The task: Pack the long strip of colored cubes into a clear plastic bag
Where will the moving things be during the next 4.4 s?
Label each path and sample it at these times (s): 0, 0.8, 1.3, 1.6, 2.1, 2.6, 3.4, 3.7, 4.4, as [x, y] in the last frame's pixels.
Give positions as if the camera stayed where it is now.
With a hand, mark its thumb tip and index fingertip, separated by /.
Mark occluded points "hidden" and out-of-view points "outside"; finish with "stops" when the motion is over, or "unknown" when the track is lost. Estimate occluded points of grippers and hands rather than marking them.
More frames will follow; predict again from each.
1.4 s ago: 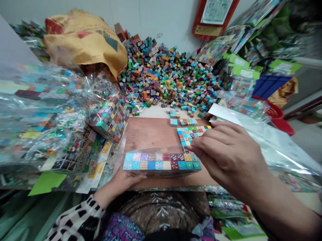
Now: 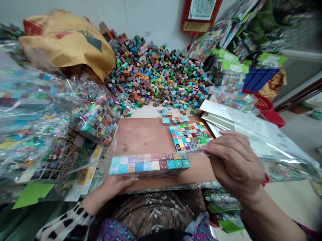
clear plastic bag: [152, 163] [149, 168] [149, 169] [151, 168] [151, 168] [151, 169] [151, 170] [149, 170] [147, 169]
left hand: [134, 179]/[137, 178] [137, 178]/[137, 168] [137, 178]/[136, 165] [134, 181]/[135, 167] [132, 175]/[127, 159] [132, 175]/[126, 159] [133, 177]/[129, 167] [134, 176]/[129, 164] [133, 177]/[131, 170]
right hand: [210, 150]/[204, 153] [166, 174]/[171, 160] [166, 176]/[166, 166] [167, 178]/[167, 164] [171, 173]/[175, 156] [167, 174]/[170, 163] [168, 176]/[169, 163] [167, 176]/[168, 162] [172, 175]/[168, 166]

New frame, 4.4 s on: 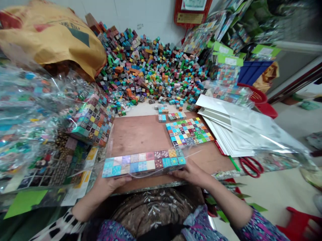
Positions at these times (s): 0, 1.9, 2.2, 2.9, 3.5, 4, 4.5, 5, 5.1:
long strip of colored cubes: [144, 163] [144, 164] [145, 164] [145, 163] [145, 162] [153, 162] stops
clear plastic bag: [144, 169] [145, 170] [146, 170] [146, 169] [146, 168] [154, 169] stops
left hand: [130, 177]/[128, 170] [132, 177]/[132, 177] [129, 176]/[130, 171] [129, 176]/[131, 174] [130, 176]/[130, 172] [131, 176]/[132, 167] [118, 182]/[122, 182] [115, 176]/[123, 173] [114, 176]/[123, 173]
right hand: [170, 173]/[165, 164] [175, 175]/[170, 153] [177, 176]/[169, 154] [173, 175]/[170, 155] [174, 172]/[170, 158] [173, 172]/[171, 166] [183, 173]/[180, 175] [185, 169]/[181, 172] [185, 169]/[180, 171]

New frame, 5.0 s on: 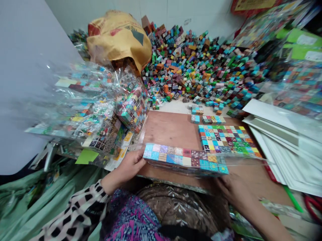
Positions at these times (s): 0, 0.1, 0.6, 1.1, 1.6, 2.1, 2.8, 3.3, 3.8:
long strip of colored cubes: [183, 157] [183, 158] [184, 158] [184, 159] [183, 159] [184, 159] [182, 158] [181, 159] [174, 158]
clear plastic bag: [183, 164] [183, 164] [184, 165] [184, 165] [183, 165] [184, 165] [182, 165] [180, 165] [173, 163]

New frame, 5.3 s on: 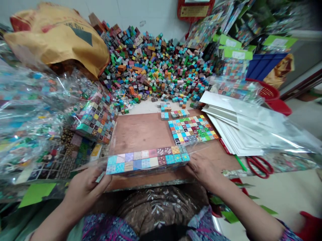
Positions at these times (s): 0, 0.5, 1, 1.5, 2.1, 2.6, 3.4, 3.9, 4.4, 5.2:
long strip of colored cubes: [148, 160] [148, 160] [147, 160] [144, 159] [146, 158] [144, 158] [151, 157] [143, 159] [156, 156] [147, 158]
clear plastic bag: [148, 165] [147, 165] [145, 164] [143, 163] [144, 163] [142, 163] [150, 161] [142, 162] [155, 159] [146, 161]
left hand: [110, 173]/[111, 172] [119, 183]/[111, 151] [133, 174]/[117, 147] [124, 165]/[110, 151] [125, 166]/[112, 151] [132, 165]/[117, 149] unknown
right hand: [186, 163]/[184, 166] [186, 169]/[180, 152] [172, 176]/[179, 143] [174, 177]/[177, 145] [190, 154]/[187, 154] [182, 170]/[181, 148] [182, 167]/[178, 150] [187, 159]/[180, 149] [189, 152]/[183, 150] [191, 163]/[184, 153]

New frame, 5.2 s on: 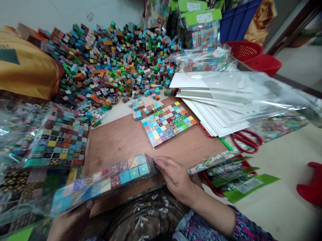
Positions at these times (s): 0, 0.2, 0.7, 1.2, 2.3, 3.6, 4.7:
long strip of colored cubes: [104, 182] [104, 181] [105, 182] [106, 181] [107, 178] [110, 179] [122, 174]
clear plastic bag: [102, 187] [102, 186] [103, 186] [104, 185] [102, 185] [110, 186] [122, 177]
left hand: [95, 195]/[90, 185] [96, 194]/[90, 184] [98, 193]/[92, 182] [98, 193]/[93, 179] [101, 195]/[100, 185] [93, 201]/[82, 182] [109, 197]/[109, 187]
right hand: [162, 169]/[150, 161] [161, 167]/[151, 165] [159, 165]/[156, 168] [161, 162]/[152, 156] [149, 180]/[143, 159] [130, 186]/[135, 158] [150, 180]/[145, 161]

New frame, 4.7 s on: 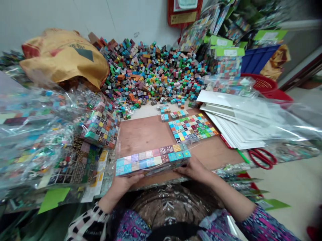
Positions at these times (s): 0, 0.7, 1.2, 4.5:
clear plastic bag: [153, 162] [152, 160] [150, 158] [166, 158]
left hand: [144, 174]/[141, 167] [142, 173]/[139, 168] [131, 167]/[124, 153] [143, 169]/[138, 161]

